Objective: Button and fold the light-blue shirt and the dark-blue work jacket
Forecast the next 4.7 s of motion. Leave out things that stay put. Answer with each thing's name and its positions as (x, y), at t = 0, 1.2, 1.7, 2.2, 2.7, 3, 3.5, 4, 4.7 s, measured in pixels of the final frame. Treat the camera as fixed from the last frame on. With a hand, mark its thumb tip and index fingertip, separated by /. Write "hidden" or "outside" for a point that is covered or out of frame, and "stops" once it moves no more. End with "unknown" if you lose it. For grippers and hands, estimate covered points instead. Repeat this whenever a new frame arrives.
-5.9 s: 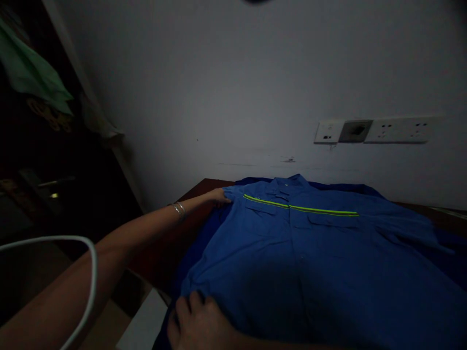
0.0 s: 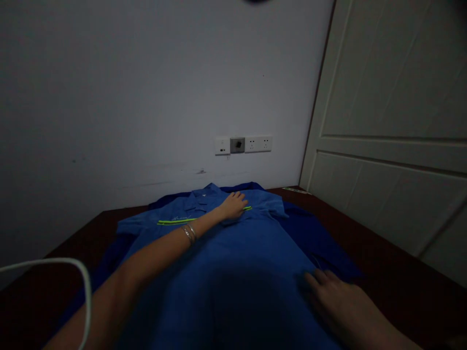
light-blue shirt with reflective stripe: (212, 267) (204, 264) (208, 252) (210, 249) (208, 246) (207, 246) (207, 245) (206, 242) (207, 239)
left hand: (243, 209)/(246, 205) (138, 311)/(165, 285) (138, 310)/(165, 282) (174, 239)/(182, 236) (191, 194)/(189, 193) (195, 194)/(191, 192) (195, 192)/(196, 193) (194, 191)/(195, 191) (189, 187)/(190, 186)
right hand: (320, 293)/(306, 289) (229, 250)/(225, 243) (215, 184)/(214, 183) (220, 192)/(219, 192) (217, 192)/(215, 193) (217, 190)/(216, 190) (216, 188)/(216, 187) (219, 185)/(220, 182) (223, 183)/(223, 186)

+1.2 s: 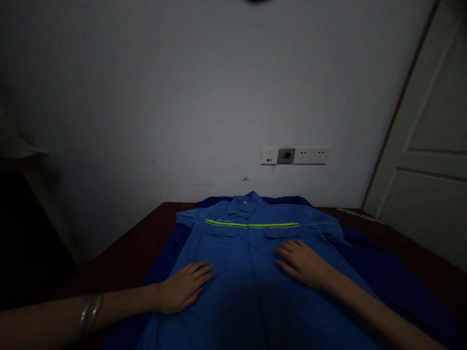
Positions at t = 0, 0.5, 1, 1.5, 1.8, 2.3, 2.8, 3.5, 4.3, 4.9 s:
light-blue shirt with reflective stripe: (252, 270) (250, 258) (249, 255) (248, 252) (247, 252) (248, 251) (249, 248) (250, 246) (250, 247) (250, 250)
left hand: (197, 293)/(217, 278) (196, 291)/(218, 275) (222, 237)/(228, 236) (234, 198)/(232, 196) (237, 198)/(234, 195) (238, 197)/(239, 197) (239, 195)/(239, 195) (235, 191)/(235, 191) (237, 188)/(238, 187) (255, 216)/(259, 218)
right hand: (280, 263)/(274, 255) (260, 191)/(259, 190) (263, 200)/(262, 200) (260, 200)/(258, 200) (261, 198)/(259, 197) (260, 195)/(259, 195) (263, 193)/(264, 190) (268, 191)/(267, 195) (256, 193)/(255, 193) (257, 191)/(257, 191)

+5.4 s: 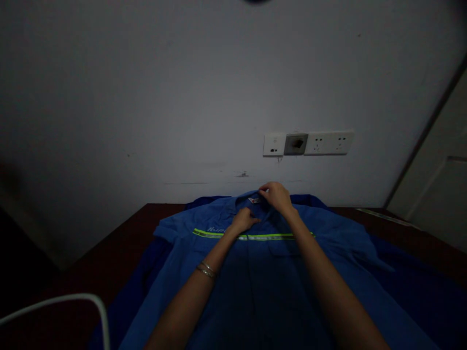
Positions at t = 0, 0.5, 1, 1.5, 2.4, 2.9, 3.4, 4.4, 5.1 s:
left hand: (260, 222)/(256, 221) (265, 224)/(265, 220) (263, 235)/(260, 226) (255, 211)/(248, 209) (233, 189)/(232, 190) (233, 195)/(231, 198) (234, 196)/(234, 199) (248, 218)/(252, 218) (224, 202)/(227, 201)
right hand: (260, 191)/(260, 190) (263, 190)/(263, 190) (270, 185)/(270, 184) (266, 185)/(265, 185) (270, 194)/(268, 191) (269, 188)/(268, 193) (266, 191)/(264, 193) (265, 200)/(264, 200) (282, 204)/(278, 205)

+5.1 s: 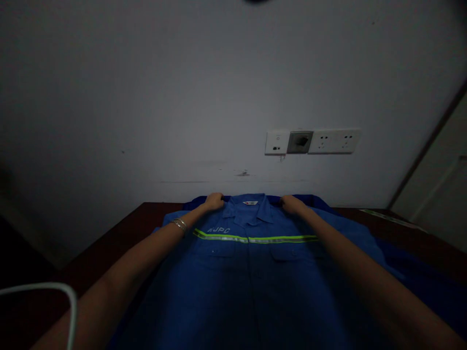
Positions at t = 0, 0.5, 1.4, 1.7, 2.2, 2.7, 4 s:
left hand: (223, 202)/(227, 201) (223, 198)/(222, 201) (233, 196)/(229, 193) (237, 199)/(233, 195) (237, 194)/(236, 191) (237, 194)/(236, 194) (258, 227)/(253, 227)
right hand: (284, 205)/(279, 205) (285, 209)/(284, 208) (269, 199)/(270, 196) (264, 208)/(265, 202) (266, 210)/(264, 200) (261, 207)/(264, 192) (268, 210)/(265, 206)

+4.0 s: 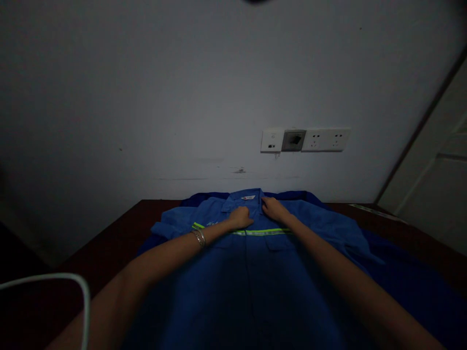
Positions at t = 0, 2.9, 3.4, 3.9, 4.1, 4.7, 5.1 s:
light-blue shirt with reflective stripe: (249, 268) (250, 270) (249, 271) (248, 270) (248, 272) (242, 278) (244, 278)
left hand: (254, 221)/(248, 222) (169, 201)/(168, 206) (167, 209)/(163, 212) (162, 203)/(164, 199) (164, 200)/(165, 193) (175, 197)/(182, 187) (165, 213)/(168, 203)
right hand: (264, 205)/(261, 201) (171, 242)/(169, 240) (169, 250)/(167, 250) (170, 245)/(165, 240) (168, 244)/(162, 239) (181, 201)/(177, 183) (181, 195)/(177, 189)

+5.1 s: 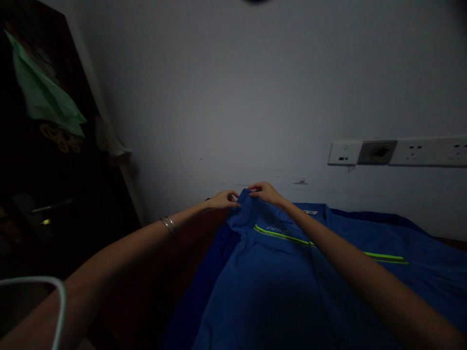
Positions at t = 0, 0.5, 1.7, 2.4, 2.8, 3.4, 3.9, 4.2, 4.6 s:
light-blue shirt with reflective stripe: (314, 282) (316, 282) (316, 283) (315, 285) (320, 289) (321, 295) (321, 296) (321, 295) (321, 291)
left hand: (240, 207)/(240, 200) (237, 216)/(235, 208) (232, 225)/(227, 230) (231, 228)/(234, 230) (259, 260)/(257, 258) (240, 252)/(248, 246) (248, 245)/(247, 247) (246, 248)/(247, 251) (267, 230)/(273, 222)
right hand: (250, 195)/(246, 190) (259, 192)/(255, 189) (250, 190)/(253, 191) (259, 195)/(259, 195) (288, 212)/(287, 213) (315, 250)/(312, 244) (321, 257)/(315, 250) (326, 264)/(318, 258) (276, 280)/(265, 259)

